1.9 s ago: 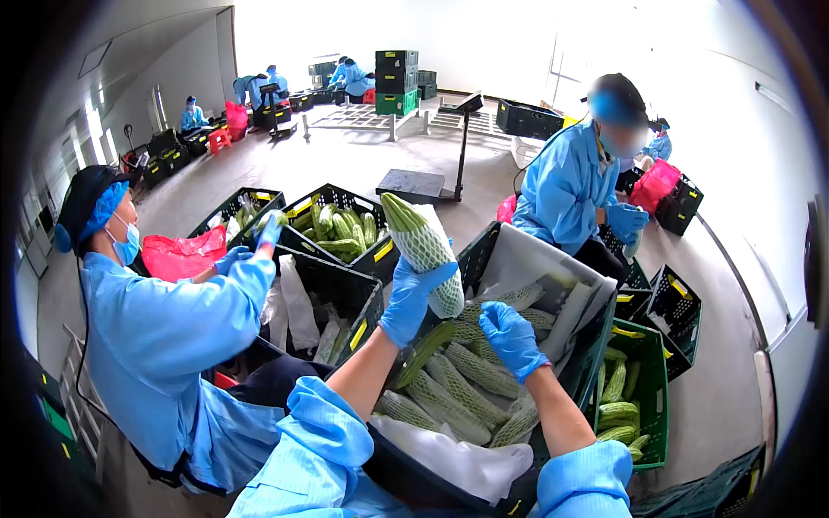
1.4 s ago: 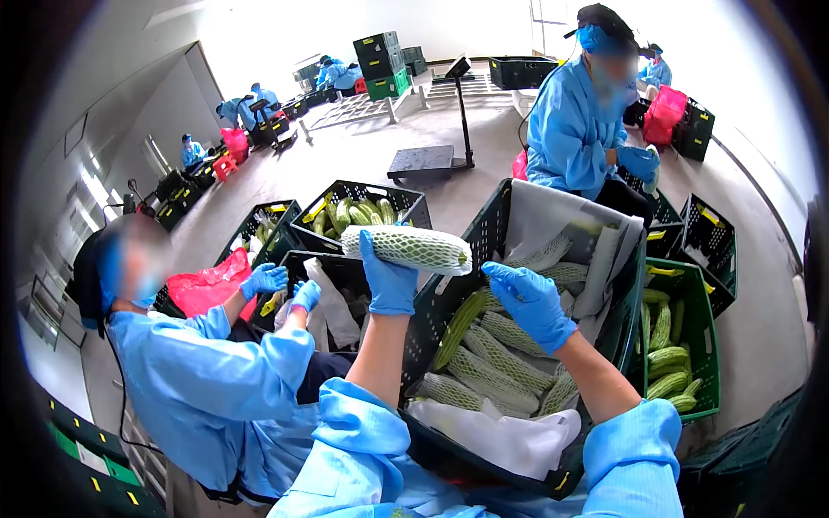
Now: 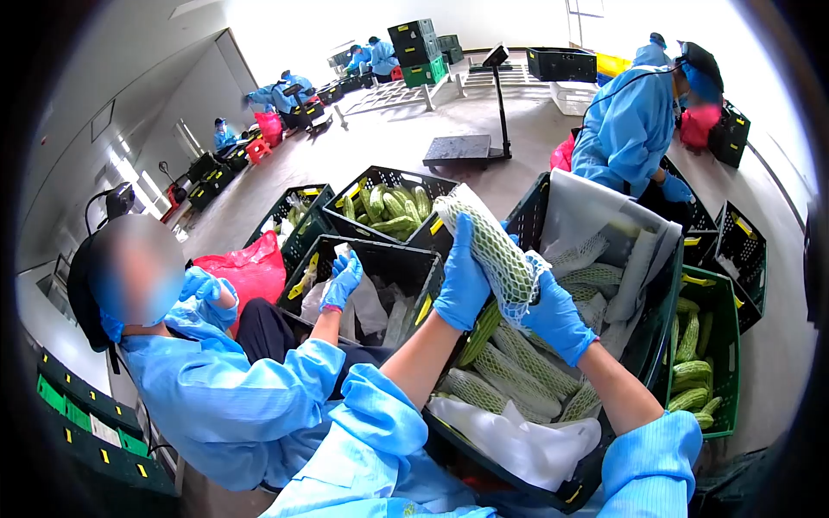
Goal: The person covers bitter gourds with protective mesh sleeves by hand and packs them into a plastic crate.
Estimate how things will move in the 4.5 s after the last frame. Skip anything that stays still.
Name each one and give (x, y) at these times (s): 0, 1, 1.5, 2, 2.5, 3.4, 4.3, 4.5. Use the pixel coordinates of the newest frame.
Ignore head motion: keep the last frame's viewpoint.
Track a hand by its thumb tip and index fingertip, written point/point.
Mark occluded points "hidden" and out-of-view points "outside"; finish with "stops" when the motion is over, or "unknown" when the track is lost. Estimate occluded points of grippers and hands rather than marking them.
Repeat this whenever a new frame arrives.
green bitter gourd: (492, 255) (518, 267) (547, 237) (498, 263) (504, 257) (499, 279) (512, 254) (522, 247)
white foam mesh sleeve: (490, 253) (411, 241) (447, 282) (460, 281) (467, 287) (464, 294) (468, 299) (467, 291)
left hand: (459, 220)/(501, 226) (338, 244)/(356, 230) (416, 204)/(444, 206) (473, 224)/(482, 216) (484, 226)/(487, 219) (457, 220)/(480, 227) (458, 218)/(479, 219) (447, 217)/(469, 213)
right hand: (510, 299)/(515, 266) (546, 271)/(521, 287) (582, 248)/(537, 263) (531, 275)/(500, 293) (507, 301)/(520, 265) (525, 277)/(504, 286) (524, 303)/(526, 270) (540, 289)/(525, 270)

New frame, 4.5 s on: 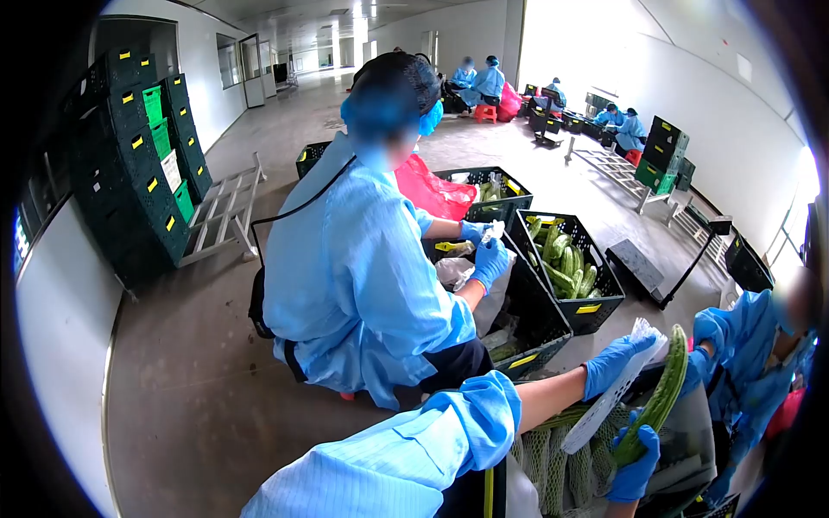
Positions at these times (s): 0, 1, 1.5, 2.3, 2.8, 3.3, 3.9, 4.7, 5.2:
green bitter gourd: (661, 395) (680, 399) (689, 408) (657, 405) (636, 393) (650, 404) (657, 394) (688, 380) (700, 420)
white foam mesh sleeve: (613, 391) (645, 390) (659, 377) (606, 299) (633, 320) (660, 371) (667, 359) (686, 380) (695, 419)
left hand: (654, 335)/(661, 344) (650, 329)/(662, 339) (661, 360)/(669, 375) (600, 290)/(618, 288) (625, 298)/(643, 318) (659, 373)/(661, 384) (660, 362)/(661, 382) (661, 426)/(665, 405) (635, 427)/(667, 394)
right hand: (647, 431)/(645, 410) (662, 435)/(657, 406) (664, 431)/(664, 410) (627, 442)/(626, 415) (605, 437)/(622, 408) (619, 425)/(631, 410) (621, 421)/(628, 411) (630, 425)/(652, 407) (679, 430)/(678, 418)

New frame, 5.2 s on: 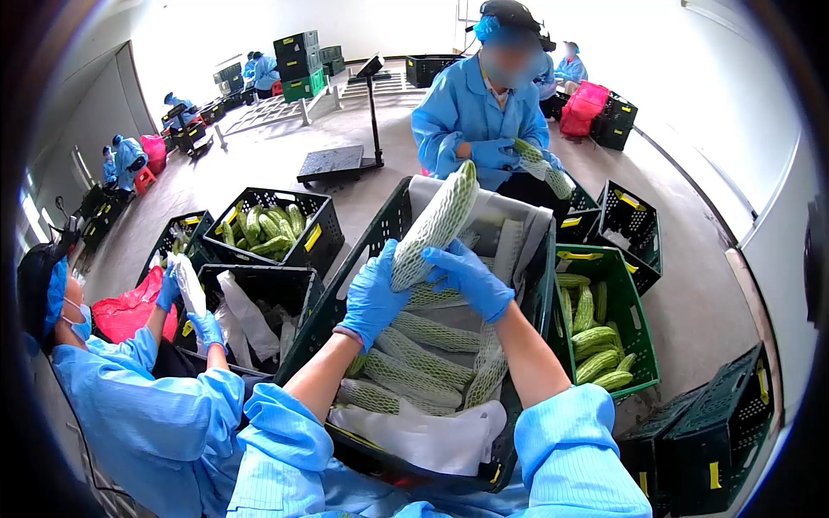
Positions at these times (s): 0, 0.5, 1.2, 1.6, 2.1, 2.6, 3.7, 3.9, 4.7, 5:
green bitter gourd: (437, 225) (450, 249) (475, 263) (466, 268) (471, 254) stops
white foam mesh sleeve: (434, 229) (446, 253) (473, 267) (465, 273) (470, 257) stops
green bitter gourd: (438, 334) (438, 334) (438, 334) (438, 334) (421, 330) (421, 319) (415, 260) (383, 266) (312, 258) (314, 258)
white foam mesh sleeve: (438, 334) (438, 334) (438, 334) (438, 334) (421, 330) (421, 319) (411, 259) (376, 261) (307, 257) (309, 257)
left hand: (404, 286)/(391, 240) (398, 281)/(371, 223) (352, 267)/(342, 270) (356, 266)/(345, 272) (348, 267)/(346, 272) (346, 269)/(349, 273) (380, 249)/(421, 242) (346, 242)/(374, 239) (270, 250)/(306, 234) (267, 254)/(301, 233)
right hand: (429, 253)/(427, 241) (448, 244)/(460, 237) (470, 266)/(485, 264) (476, 271)/(490, 272) (419, 339)/(424, 322) (432, 337)/(437, 314) (402, 286)/(417, 235) (407, 269)/(399, 246) (389, 293)/(380, 280) (388, 287)/(386, 277)

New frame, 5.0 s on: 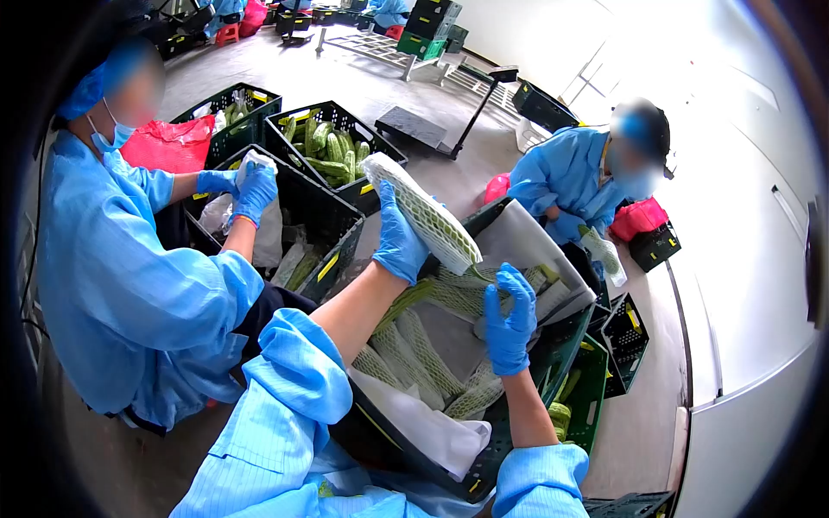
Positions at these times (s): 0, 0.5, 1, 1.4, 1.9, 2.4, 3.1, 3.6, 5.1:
green bitter gourd: (425, 218) (441, 224) (434, 237) (426, 233) (443, 269) (441, 269) (467, 286) (492, 255) (493, 289)
white foam mesh sleeve: (421, 214) (439, 219) (431, 231) (424, 228) (444, 256) (432, 241) (410, 205) (476, 185) (468, 192)
left hand: (380, 183)/(417, 185) (400, 183)/(440, 189) (384, 161)/(427, 170) (384, 160)/(422, 169) (434, 189)/(462, 210) (400, 170)/(427, 180) (340, 165)/(363, 151) (467, 209)/(477, 215) (437, 197)/(448, 209)
right hand: (491, 288)/(500, 280) (462, 301)/(459, 298) (462, 319)/(455, 320) (447, 311)/(441, 306) (462, 300)/(447, 289) (467, 294)/(447, 288) (488, 300)/(462, 296) (473, 292)/(480, 269) (483, 303)/(445, 308)

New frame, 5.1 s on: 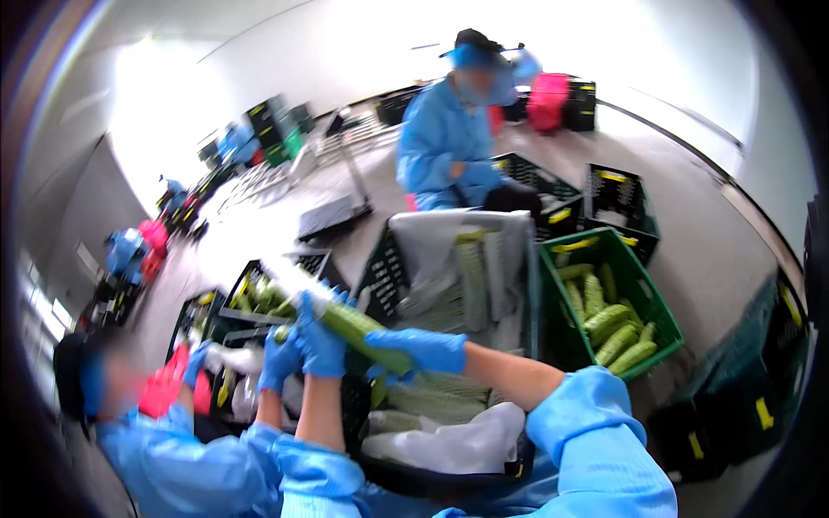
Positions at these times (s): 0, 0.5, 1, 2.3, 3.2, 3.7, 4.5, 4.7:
green bitter gourd: (356, 330) (342, 328) (360, 325) (347, 315) (331, 338) (349, 326) (371, 300) (379, 288)
white foam mesh sleeve: (298, 282) (286, 304) (291, 309) (288, 301) (270, 303) (283, 304) (316, 275) (330, 269)
left hand: (302, 295)/(325, 289) (283, 306)/(303, 295) (286, 308)/(303, 291) (291, 299)/(310, 286) (266, 303)/(283, 288) (287, 299)/(308, 283) (402, 342)/(413, 340) (379, 328)/(389, 343)
right hand: (373, 340)/(369, 359) (366, 361)/(372, 347) (381, 323)/(367, 341) (392, 332)/(361, 302) (374, 321)/(362, 352) (370, 348)/(375, 324) (387, 322)/(394, 282) (393, 306)/(407, 276)

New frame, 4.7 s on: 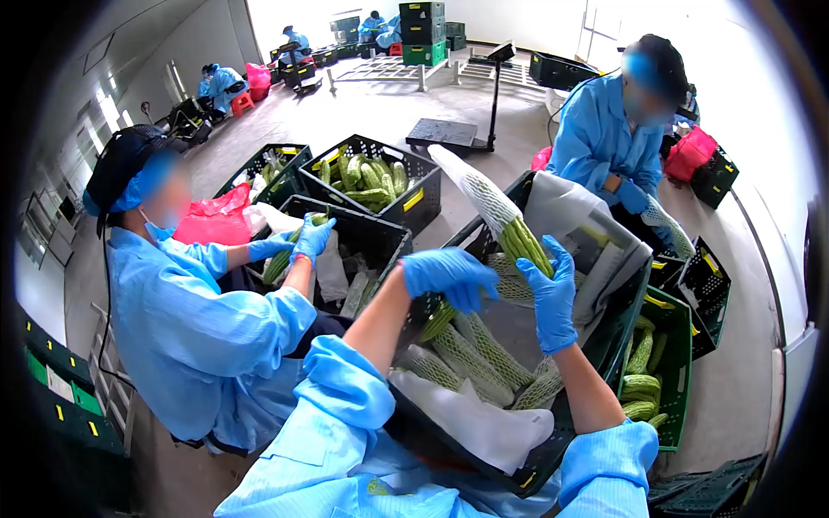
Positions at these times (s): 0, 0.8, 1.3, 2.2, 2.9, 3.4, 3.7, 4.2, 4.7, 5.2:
green bitter gourd: (516, 236) (451, 261) (488, 244) (521, 211) (572, 275) (576, 284) (570, 285) (561, 282) (504, 297) (504, 297)
white foam mesh sleeve: (475, 188) (424, 189) (484, 202) (531, 202) (574, 273) (578, 282) (572, 282) (563, 279) (504, 297) (504, 297)
green bitter gourd: (290, 250) (290, 250) (290, 250) (290, 250) (290, 250) (290, 250) (290, 250) (290, 250) (290, 250) (418, 249)
left hand: (497, 276)/(490, 294) (403, 178)/(426, 178) (474, 212)/(494, 220) (505, 255)/(492, 222) (495, 259)/(498, 218) (487, 241)/(485, 215) (488, 241)/(485, 216) (488, 239)/(485, 218) (485, 239)/(486, 224) (487, 250)/(490, 228)
right hand: (521, 262)/(546, 241) (453, 316)/(450, 312) (474, 294)/(473, 302) (541, 244)/(536, 233) (564, 265)/(578, 262) (566, 273)/(583, 282) (564, 272)/(584, 283) (552, 278)/(564, 298) (517, 242)/(508, 240) (472, 277)/(472, 239)

